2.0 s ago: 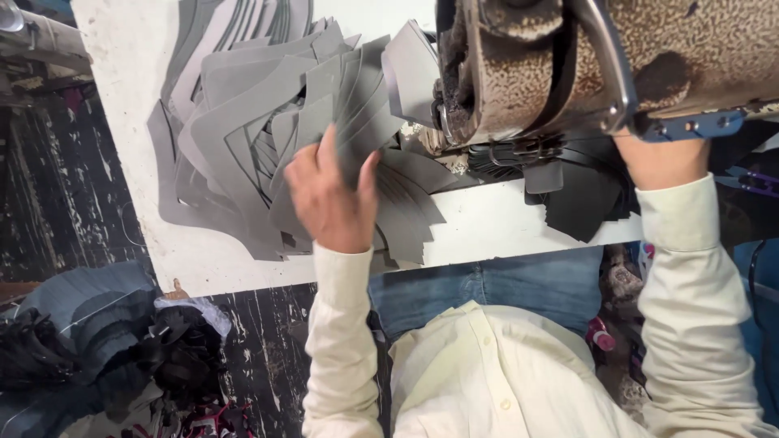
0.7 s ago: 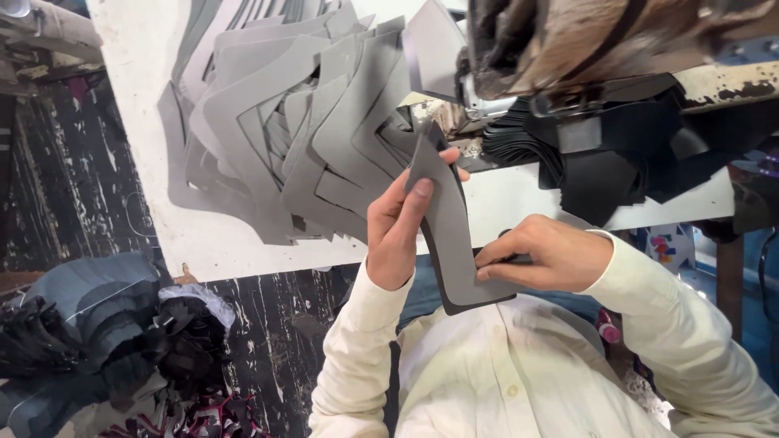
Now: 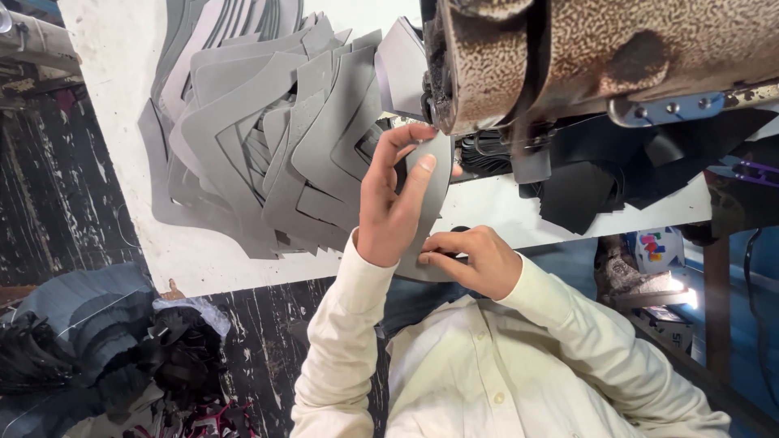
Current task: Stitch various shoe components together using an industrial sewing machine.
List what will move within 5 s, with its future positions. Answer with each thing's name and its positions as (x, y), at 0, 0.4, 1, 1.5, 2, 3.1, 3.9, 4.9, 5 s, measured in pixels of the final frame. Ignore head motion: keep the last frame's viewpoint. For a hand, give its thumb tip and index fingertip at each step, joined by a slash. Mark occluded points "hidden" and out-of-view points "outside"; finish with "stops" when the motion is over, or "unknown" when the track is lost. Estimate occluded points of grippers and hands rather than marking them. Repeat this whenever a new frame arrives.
grey L-shaped shoe piece: (431, 201) (429, 183) (433, 170) (430, 154) (452, 156) (418, 151) (396, 63) stops
grey L-shaped shoe piece: hidden hidden hidden hidden hidden hidden hidden (385, 184) (396, 238)
left hand: (429, 163)/(429, 137) (424, 127)/(419, 113) (437, 142)/(423, 109) (441, 170)/(423, 137) (420, 117)/(418, 87) (418, 161)/(413, 117) (403, 104)/(389, 81) (374, 220)/(384, 202) (367, 205)/(392, 185)
right hand: (430, 261)/(422, 257) (440, 241)/(430, 234) (464, 210)/(455, 204) (487, 152)/(488, 138) (478, 163)/(485, 151) (447, 158)/(445, 153) (557, 135)/(580, 126) (420, 243)/(410, 236) (440, 270)/(432, 267)

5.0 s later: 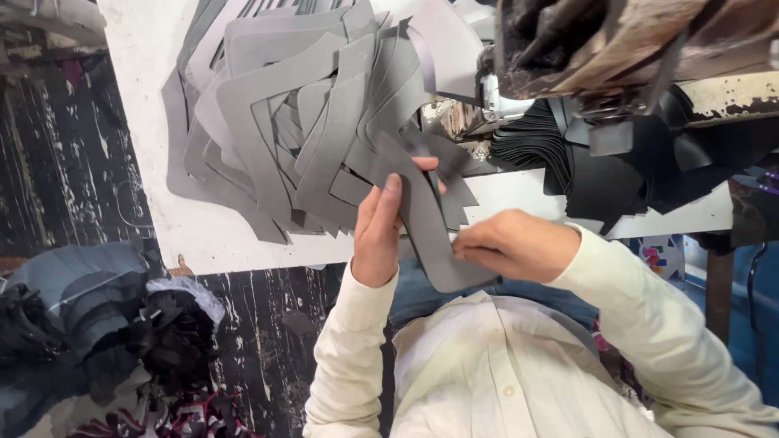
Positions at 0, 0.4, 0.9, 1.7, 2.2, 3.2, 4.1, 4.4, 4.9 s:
grey L-shaped shoe piece: (426, 221) (464, 205) (464, 183) (467, 159) (475, 150) (484, 157) (464, 124) (456, 81) (447, 45)
left hand: (403, 183)/(428, 166) (466, 162)/(474, 124) (471, 130)/(469, 112) (483, 126)/(472, 87) (488, 180)/(471, 137) (464, 113)/(464, 79) (465, 135)/(462, 96) (467, 94)/(466, 66) (400, 145)/(382, 112)
right hand: (466, 257)/(457, 254) (474, 260)/(459, 250) (451, 247)/(445, 245) (480, 222)/(472, 217) (506, 173)/(502, 162) (497, 165)/(510, 157) (492, 139)/(487, 134) (504, 132)/(498, 126) (647, 102)/(669, 100)

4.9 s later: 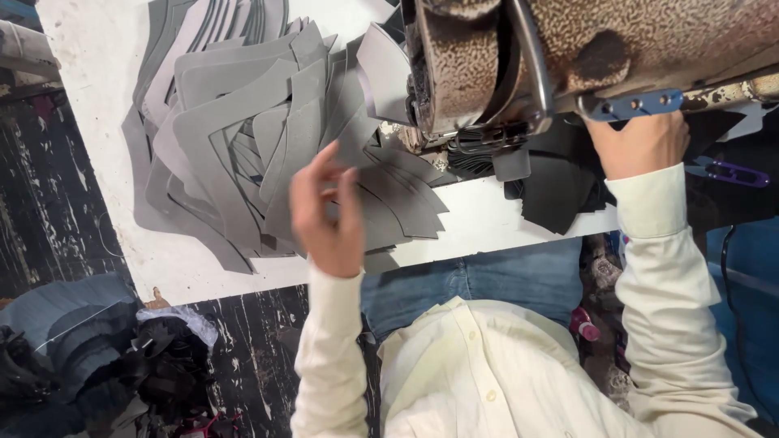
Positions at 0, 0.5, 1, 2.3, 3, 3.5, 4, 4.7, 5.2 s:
grey L-shaped shoe piece: hidden (258, 216) (378, 203) (412, 196) (417, 168) (416, 161) (425, 180) (407, 169) (393, 110)
black leather shoe piece: hidden (494, 177) (429, 259) (382, 152) (395, 186) hidden hidden hidden hidden
left hand: (351, 172)/(329, 144) (276, 254)/(272, 244) (373, 240)/(385, 225) (412, 144)/(402, 123) (423, 172)/(405, 133) (421, 166)/(405, 134) (412, 153)/(402, 120) (406, 175)/(399, 132) (409, 126)/(403, 106)
right hand: (589, 111)/(610, 107) (513, 188)/(512, 182) (416, 257)/(411, 249) (426, 252)/(422, 248) (454, 204)/(447, 197) (485, 162)/(471, 146) (443, 196)/(441, 187) (436, 172)/(433, 168) (445, 158)/(444, 148)

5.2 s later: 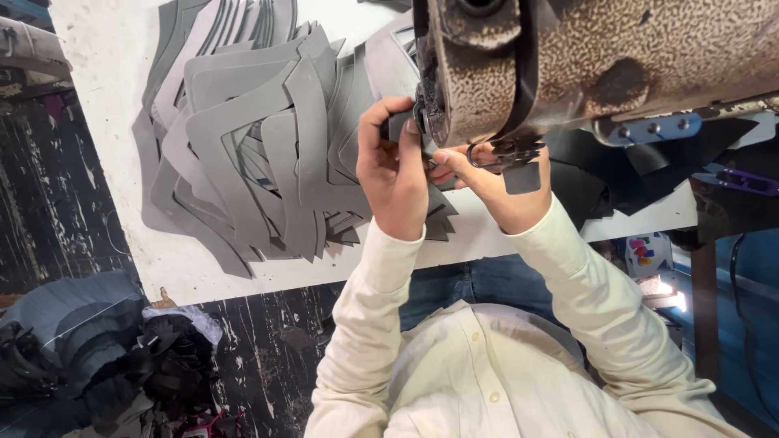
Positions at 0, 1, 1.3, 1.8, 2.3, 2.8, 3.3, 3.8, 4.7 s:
grey L-shaped shoe piece: (396, 109) (380, 75) (380, 75) (380, 75) (380, 75) (380, 75) (380, 75) (380, 75) hidden
grey L-shaped shoe piece: hidden (328, 215) (390, 186) (424, 231) (423, 209) (414, 196) (417, 189) (421, 186) (436, 167)
black leather shoe piece: hidden (437, 185) (429, 248) (410, 215) (392, 182) (383, 156) (388, 163) (404, 222) hidden
left hand: (412, 125)/(406, 106) (308, 242)/(302, 231) (376, 233)/(383, 216) (420, 196)/(426, 157) (423, 174)/(420, 142) (418, 151)/(407, 122) (426, 155)/(414, 122) (430, 209)/(413, 170) (405, 131)/(397, 96)
right hand: (447, 157)/(447, 147) (454, 210)/(448, 205) (415, 243)/(407, 235) (444, 290)/(435, 283) (416, 271)/(411, 264) (415, 260)/(413, 254) (431, 250)/(425, 244) (457, 203)/(450, 194) (461, 175)/(466, 158)

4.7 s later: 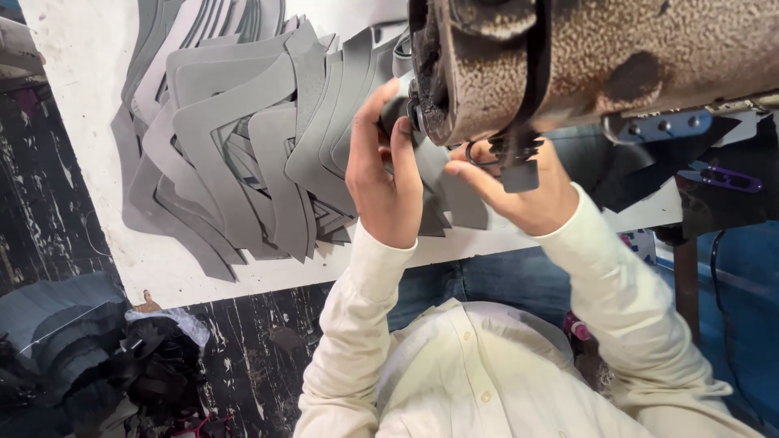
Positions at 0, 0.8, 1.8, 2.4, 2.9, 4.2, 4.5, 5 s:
grey L-shaped shoe piece: (432, 164) (411, 164) (396, 60) hidden hidden hidden hidden hidden
stack of black leather pieces: (584, 168) (584, 168) (584, 168) (563, 143) (557, 143) (554, 148) (602, 155) (586, 149)
left hand: (401, 127)/(393, 92) (409, 171)/(402, 123) (396, 112)/(382, 88) (430, 192)/(419, 172) (384, 56)/(395, 50) (464, 123)/(478, 119) (516, 207)/(511, 175) (568, 135)/(554, 86)
right hand: (457, 172)/(462, 155) (436, 170)/(435, 168) (493, 168)/(538, 124) (534, 164)/(571, 84) (529, 114)/(578, 37) (539, 145)/(592, 45) (527, 151)/(565, 73) (553, 154)/(573, 70)

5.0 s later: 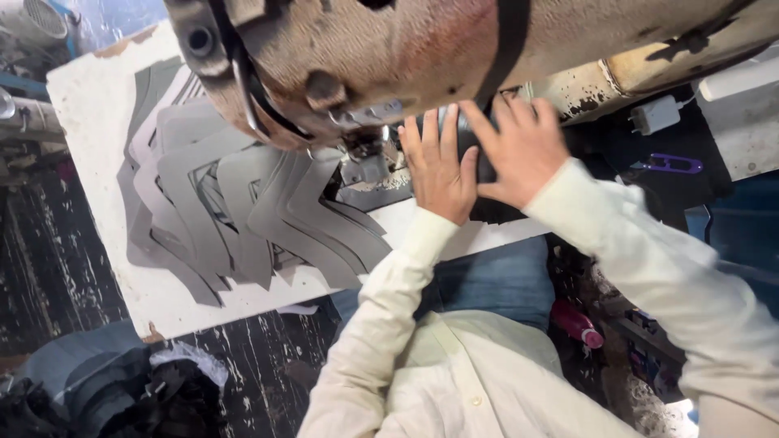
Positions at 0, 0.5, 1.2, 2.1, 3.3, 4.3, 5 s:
grey L-shaped shoe piece: hidden hidden (306, 192) (325, 268) (349, 221) (341, 206) (360, 198)
stack of black leather pieces: (481, 158) (500, 164) (413, 195) stops
left hand: (477, 148)/(456, 110) (475, 119)/(469, 112) (314, 209)/(282, 196) (304, 261)/(321, 241) (336, 177)/(329, 167) (355, 223)/(332, 195) (326, 171)/(319, 147)
right hand: (477, 166)/(472, 95) (490, 114)/(505, 102) (507, 120)/(517, 129) (368, 299)/(366, 294) (367, 272)/(368, 272) (374, 207)/(368, 195) (386, 197)/(379, 183)

